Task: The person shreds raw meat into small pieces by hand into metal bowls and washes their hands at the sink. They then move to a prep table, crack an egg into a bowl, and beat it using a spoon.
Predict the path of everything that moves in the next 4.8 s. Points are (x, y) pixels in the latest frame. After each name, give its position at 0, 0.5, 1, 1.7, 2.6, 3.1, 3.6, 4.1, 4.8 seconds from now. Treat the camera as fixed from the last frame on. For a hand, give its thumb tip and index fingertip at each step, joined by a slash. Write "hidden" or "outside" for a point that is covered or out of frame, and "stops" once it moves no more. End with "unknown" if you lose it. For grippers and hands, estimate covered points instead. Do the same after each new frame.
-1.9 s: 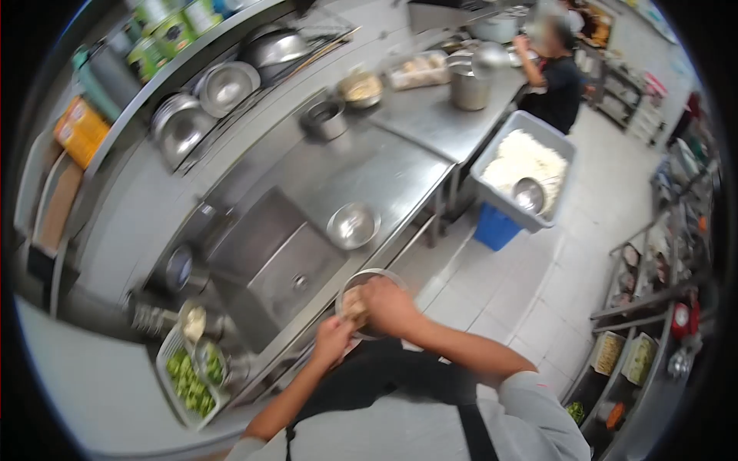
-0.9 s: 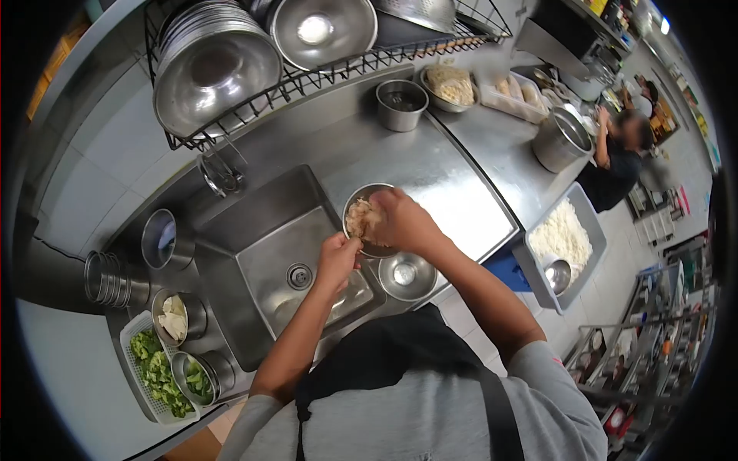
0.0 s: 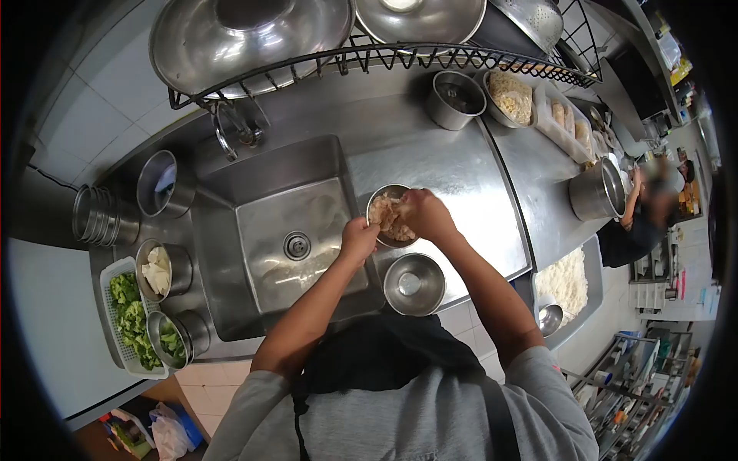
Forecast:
steel bowl of raw meat: (393, 216) (395, 216) (403, 214) (408, 219) stops
clump of raw meat: hidden hidden hidden (407, 220) (360, 247) (386, 283) (377, 288) (368, 271) (336, 257)
left hand: (376, 227)/(377, 232) (377, 230)/(377, 233) (388, 227)/(386, 230) (390, 226)/(387, 232) (330, 223)/(375, 223) (373, 266)/(396, 251) (388, 298)/(393, 279) (377, 276)/(377, 255) (341, 262)/(342, 237)
right hand: (408, 214)/(409, 196) (401, 224)/(404, 211) (408, 228)/(410, 210) (423, 234)/(418, 214) (374, 256)/(372, 229) (399, 295)/(402, 256) (403, 307)/(398, 291) (408, 280)/(403, 267) (421, 273)/(419, 264)

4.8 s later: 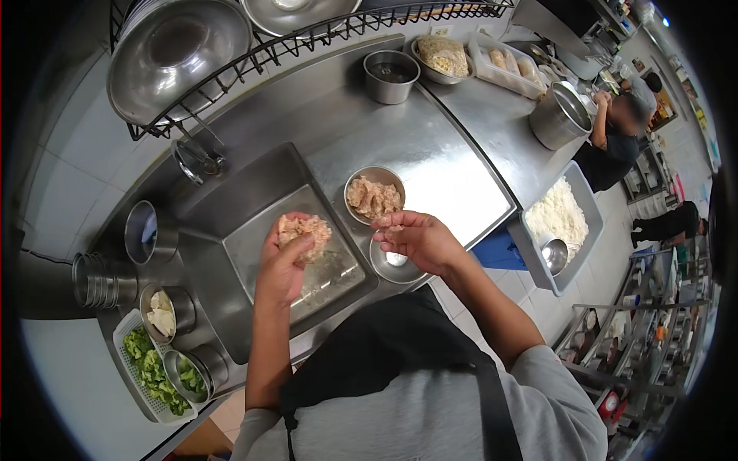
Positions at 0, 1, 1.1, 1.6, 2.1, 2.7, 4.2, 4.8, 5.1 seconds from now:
clump of raw meat: (303, 235) (349, 265) (349, 267) (346, 260) (328, 255) (350, 243) (347, 237) (346, 260) (327, 255)
left hand: (308, 238)/(304, 216) (357, 262)/(363, 243) (360, 264)/(362, 240) (354, 260)/(358, 240) (336, 248)/(334, 238) (367, 245)/(361, 225) (361, 245)/(351, 231) (352, 253)/(351, 246) (334, 240)/(333, 231)
right hand: (390, 230)/(386, 222) (365, 273)/(344, 242) (361, 275)/(344, 251) (366, 254)/(364, 241) (387, 227)/(377, 214) (372, 245)/(368, 223) (369, 235)/(363, 223) (366, 252)/(362, 240) (373, 234)/(367, 218)

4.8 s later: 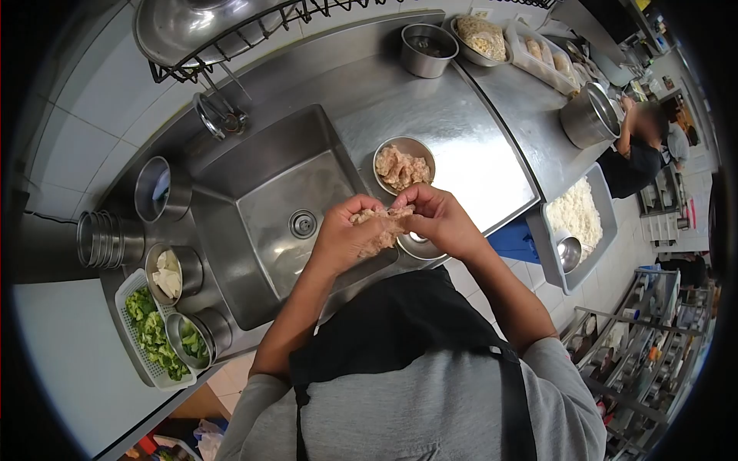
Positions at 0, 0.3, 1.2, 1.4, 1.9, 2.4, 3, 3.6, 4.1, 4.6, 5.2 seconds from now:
clump of raw meat: (377, 228) (357, 221) (368, 230) (356, 221) (349, 219) (338, 223) (332, 228) (366, 260) (422, 268) (392, 268) (309, 255)
left hand: (384, 221)/(384, 214) (366, 206)/(365, 197) (378, 218)/(378, 208) (365, 207)/(365, 200) (350, 207)/(350, 198) (339, 209)/(339, 202) (331, 219)/(332, 206) (357, 274)/(357, 248) (412, 272)/(399, 232) (386, 261)/(391, 235) (312, 261)/(305, 225)
right hand: (400, 222)/(396, 209) (409, 204)/(404, 187) (400, 226)/(393, 204) (400, 210)/(395, 198) (408, 208)/(398, 200) (437, 199)/(422, 199) (459, 204)/(451, 191) (444, 212)/(440, 216) (442, 275)/(422, 246) (407, 262)/(400, 248) (325, 242)/(321, 233)

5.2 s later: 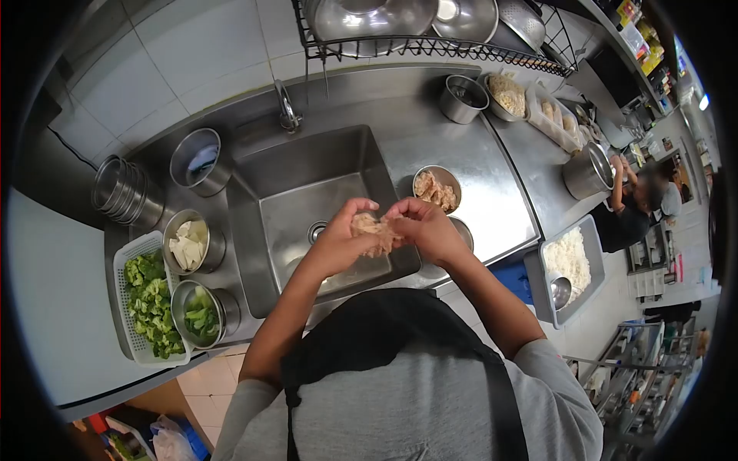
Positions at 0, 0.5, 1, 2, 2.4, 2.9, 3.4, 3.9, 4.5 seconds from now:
clump of raw meat: (374, 233) (363, 219) (386, 218) (392, 209) (370, 215) (409, 218) (403, 220) (384, 207) (391, 211)
left hand: (377, 237)/(375, 207) (370, 226)/(371, 215) (396, 224)/(388, 206) (402, 201)/(402, 192) (366, 221)/(370, 200) (404, 220)/(403, 207) (405, 225)/(405, 213) (372, 216)/(378, 196) (397, 219)/(397, 200)
right hand: (391, 223)/(386, 217) (383, 234)/(378, 208) (413, 222)/(398, 203) (440, 209)/(427, 210) (462, 220)/(460, 209) (424, 238)/(428, 203) (427, 232)/(424, 214) (436, 229)/(432, 221) (452, 204)/(452, 204)

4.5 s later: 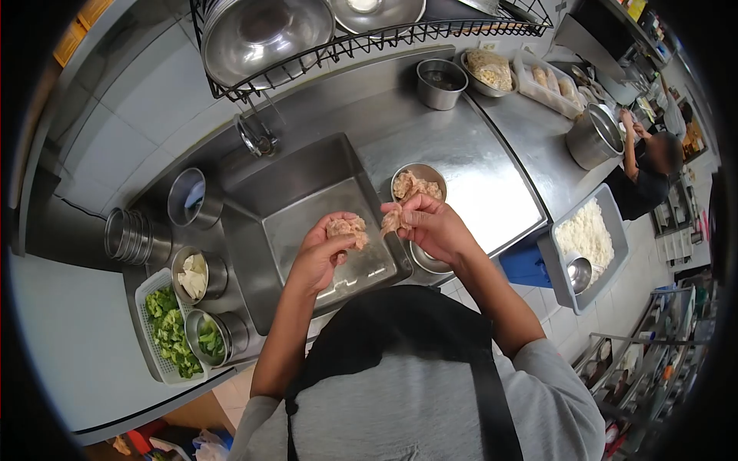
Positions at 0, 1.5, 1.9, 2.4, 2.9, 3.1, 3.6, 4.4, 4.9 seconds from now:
clump of raw meat: (346, 230) (332, 239) (338, 241) (367, 237) (364, 240) (364, 227) (361, 230) (362, 222) (310, 215)
left hand: (351, 239)/(352, 217) (339, 231)/(338, 227) (346, 233)/(347, 228) (354, 245)/(367, 225) (360, 229)/(363, 230) (366, 229)/(364, 216) (368, 238)/(365, 226) (362, 228)/(356, 215) (319, 214)/(313, 202)
right hand: (406, 215)/(406, 215) (422, 217)/(412, 219) (439, 228)/(438, 222) (378, 247)/(367, 215) (374, 242)/(369, 225) (379, 226)/(373, 217) (373, 241)/(370, 225) (377, 234)/(376, 222) (419, 218)/(407, 217)

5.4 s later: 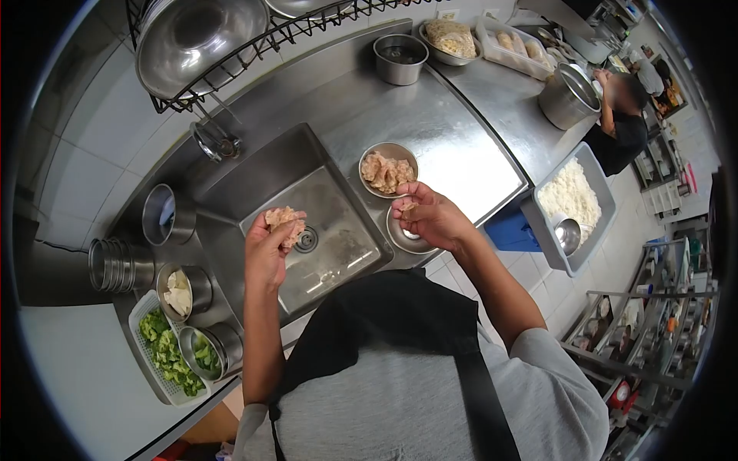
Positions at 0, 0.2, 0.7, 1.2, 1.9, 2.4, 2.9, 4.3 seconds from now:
clump of raw meat: (284, 225) (286, 226) (299, 224) (320, 223) (320, 218) (315, 219) (319, 219) (307, 220)
left hand: (291, 220)/(285, 210) (292, 221)/(288, 212) (300, 230)/(302, 209) (324, 231)/(321, 215) (331, 223)/(321, 207) (320, 222)/(315, 212) (326, 226)/(322, 214) (312, 225)/(308, 213)
right hand: (408, 216)/(401, 193) (414, 209)/(409, 193) (426, 219)/(421, 209) (331, 254)/(325, 204) (343, 213)/(336, 203) (352, 216)/(347, 206) (345, 220)/(346, 217) (419, 190)/(411, 196)

